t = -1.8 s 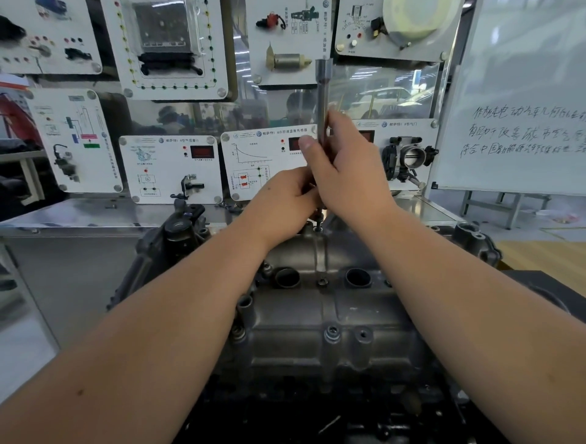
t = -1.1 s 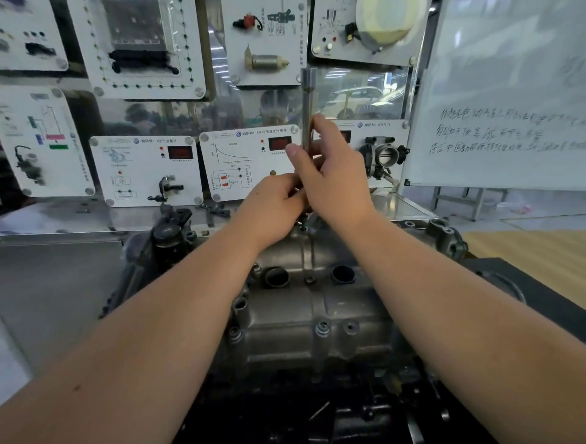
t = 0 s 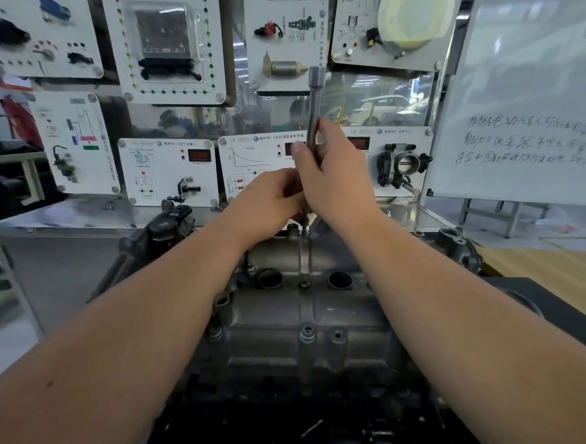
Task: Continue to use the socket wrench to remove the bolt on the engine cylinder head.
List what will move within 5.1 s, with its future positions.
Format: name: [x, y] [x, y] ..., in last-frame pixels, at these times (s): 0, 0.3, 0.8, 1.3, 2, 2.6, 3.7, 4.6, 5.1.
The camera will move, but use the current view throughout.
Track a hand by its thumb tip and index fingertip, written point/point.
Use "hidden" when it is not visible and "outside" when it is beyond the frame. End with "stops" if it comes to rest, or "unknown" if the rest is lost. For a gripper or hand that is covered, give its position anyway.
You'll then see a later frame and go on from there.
right hand: [297, 141]/[301, 136] [304, 137]/[305, 144] [310, 136]/[312, 132] [304, 141]/[303, 132] [291, 145]/[302, 131] [289, 148]/[296, 144] [297, 146]/[301, 152] [291, 147]/[304, 149] [292, 146]/[300, 147]

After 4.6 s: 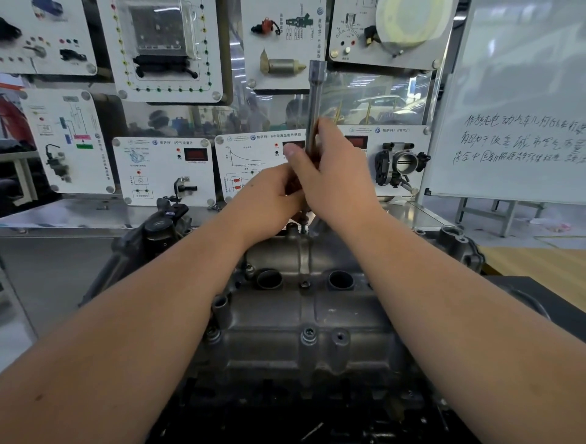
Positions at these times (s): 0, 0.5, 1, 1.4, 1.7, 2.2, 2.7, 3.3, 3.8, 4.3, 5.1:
right hand: [290, 143]/[304, 146] [291, 142]/[299, 144] [296, 142]/[300, 125] [305, 136]/[307, 136] [295, 144]/[301, 160] [296, 142]/[306, 156] [303, 137]/[310, 154] [307, 138]/[307, 150] [308, 137]/[307, 147] [307, 134]/[307, 149] [298, 140]/[306, 148]

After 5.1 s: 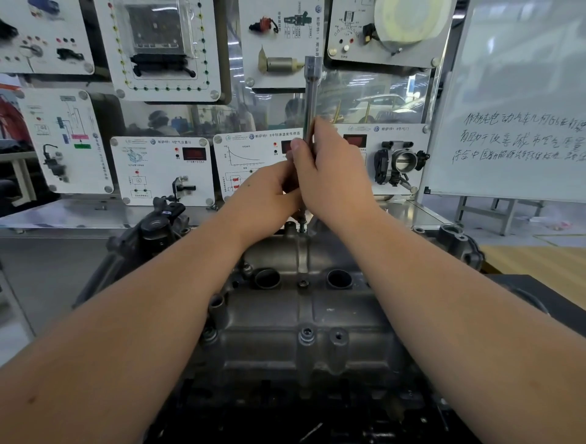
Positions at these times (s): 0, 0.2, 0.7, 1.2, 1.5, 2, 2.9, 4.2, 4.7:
left hand: [305, 188]/[313, 187] [306, 188]/[314, 194] [303, 182]/[312, 194] [305, 192]/[314, 200] [304, 188]/[313, 194] [304, 185]/[313, 194] [303, 190]/[314, 191] stops
right hand: [296, 137]/[304, 146] [297, 135]/[305, 122] [296, 136]/[303, 122] [296, 136]/[304, 117] [296, 136]/[298, 146] [295, 135]/[295, 145] [291, 137]/[298, 153] [290, 135]/[300, 129] [289, 137]/[298, 135]

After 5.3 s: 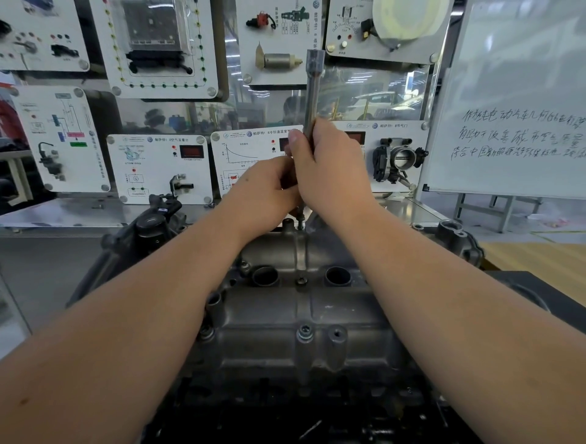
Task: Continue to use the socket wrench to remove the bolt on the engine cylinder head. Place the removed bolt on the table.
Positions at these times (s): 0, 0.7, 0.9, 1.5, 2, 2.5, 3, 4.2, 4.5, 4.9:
steel socket extension bar: [309, 130] [307, 131] [299, 131] [275, 111] [254, 121] [260, 128] [285, 146] hidden hidden hidden
long dark bolt: [300, 222] [301, 222] [301, 222] [300, 221] [300, 221] [304, 168] [327, 164] hidden hidden hidden
left hand: [306, 188]/[313, 186] [304, 180]/[312, 192] [300, 187]/[314, 186] [289, 146]/[293, 169] [274, 149]/[278, 169] [277, 154]/[277, 177] [295, 172]/[291, 191] unknown
right hand: [294, 128]/[300, 149] [293, 136]/[296, 134] [287, 139]/[293, 154] [317, 129]/[312, 160] [285, 205]/[308, 207] [303, 132]/[307, 155] [339, 177]/[347, 181] unknown

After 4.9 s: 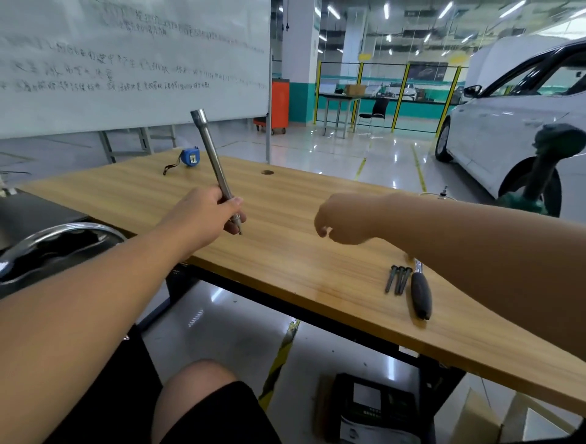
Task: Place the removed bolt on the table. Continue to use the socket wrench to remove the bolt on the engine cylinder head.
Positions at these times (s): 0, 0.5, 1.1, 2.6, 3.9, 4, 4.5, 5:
steel socket extension bar: [219, 172] outside hidden hidden hidden hidden hidden hidden
left hand: [240, 195]/[244, 207] outside unknown
right hand: [334, 226]/[319, 232] outside unknown

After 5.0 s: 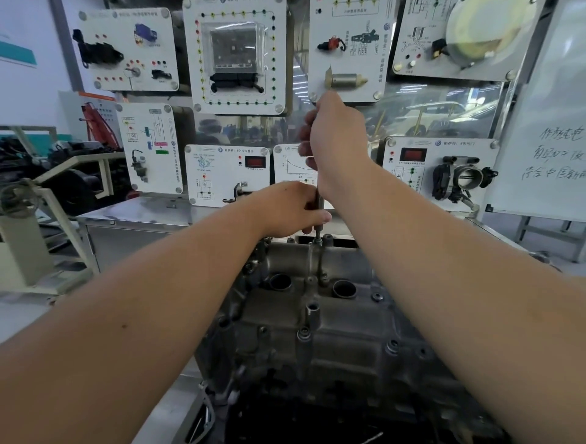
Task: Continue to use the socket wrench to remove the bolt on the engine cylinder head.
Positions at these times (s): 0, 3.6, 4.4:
steel socket extension bar: [321, 174] [321, 171] [337, 166]
left hand: [328, 211]/[318, 225] [317, 203]/[326, 198] [325, 203]/[331, 200]
right hand: [330, 109]/[322, 116] [308, 111]/[328, 128] [330, 134]/[322, 151]

